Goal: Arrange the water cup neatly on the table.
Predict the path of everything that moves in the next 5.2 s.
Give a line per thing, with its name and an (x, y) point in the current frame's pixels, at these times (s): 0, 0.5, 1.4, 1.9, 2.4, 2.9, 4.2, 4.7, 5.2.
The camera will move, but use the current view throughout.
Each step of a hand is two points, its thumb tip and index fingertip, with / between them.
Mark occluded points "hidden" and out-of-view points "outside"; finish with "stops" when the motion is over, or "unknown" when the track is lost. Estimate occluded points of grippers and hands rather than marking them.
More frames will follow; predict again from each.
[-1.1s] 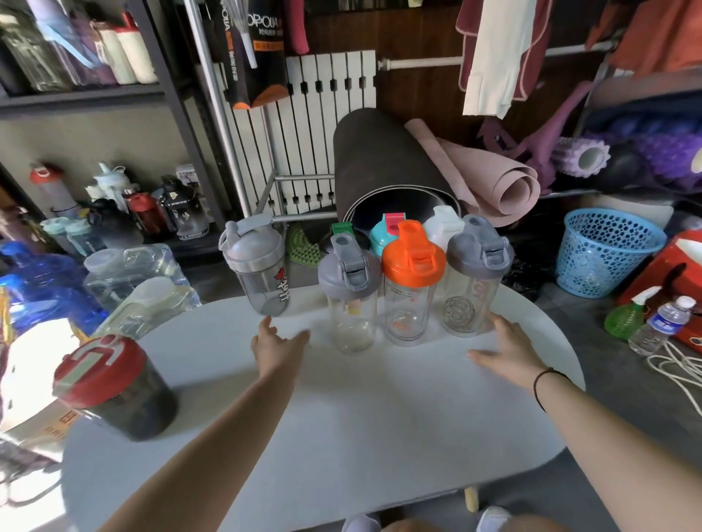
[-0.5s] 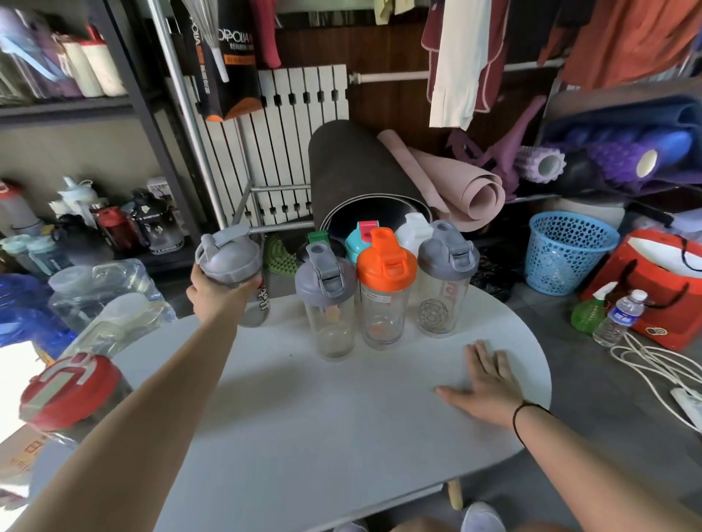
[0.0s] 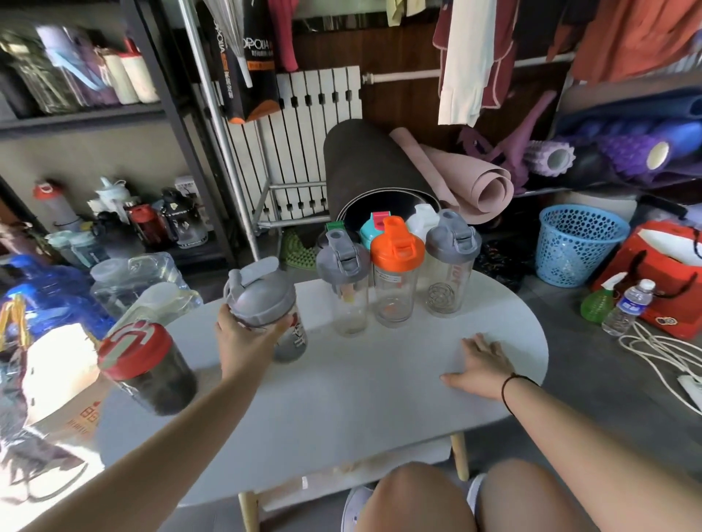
gray-lidded shaker cup with Hot logo: (271, 315) (414, 337) (475, 304) (483, 303) stops
black shaker cup with red lid: (149, 369) (149, 369) (149, 369) (149, 369) (149, 369) (149, 369) (391, 338) (415, 328) (416, 329)
left hand: (294, 320)/(240, 288) (431, 369)/(396, 309) (361, 403)/(350, 362) (359, 405)/(348, 365) (339, 407)/(317, 371) (228, 396)/(150, 425) (408, 363)/(372, 325) (430, 366)/(397, 324) (427, 372)/(395, 336)
right hand: (441, 373)/(464, 336) (410, 389)/(413, 334) (452, 340)/(484, 311) (463, 340)/(490, 314) (456, 374)/(491, 338) (438, 383)/(505, 362) (440, 429)/(441, 373) (498, 370)/(511, 347) (471, 348)/(494, 321)

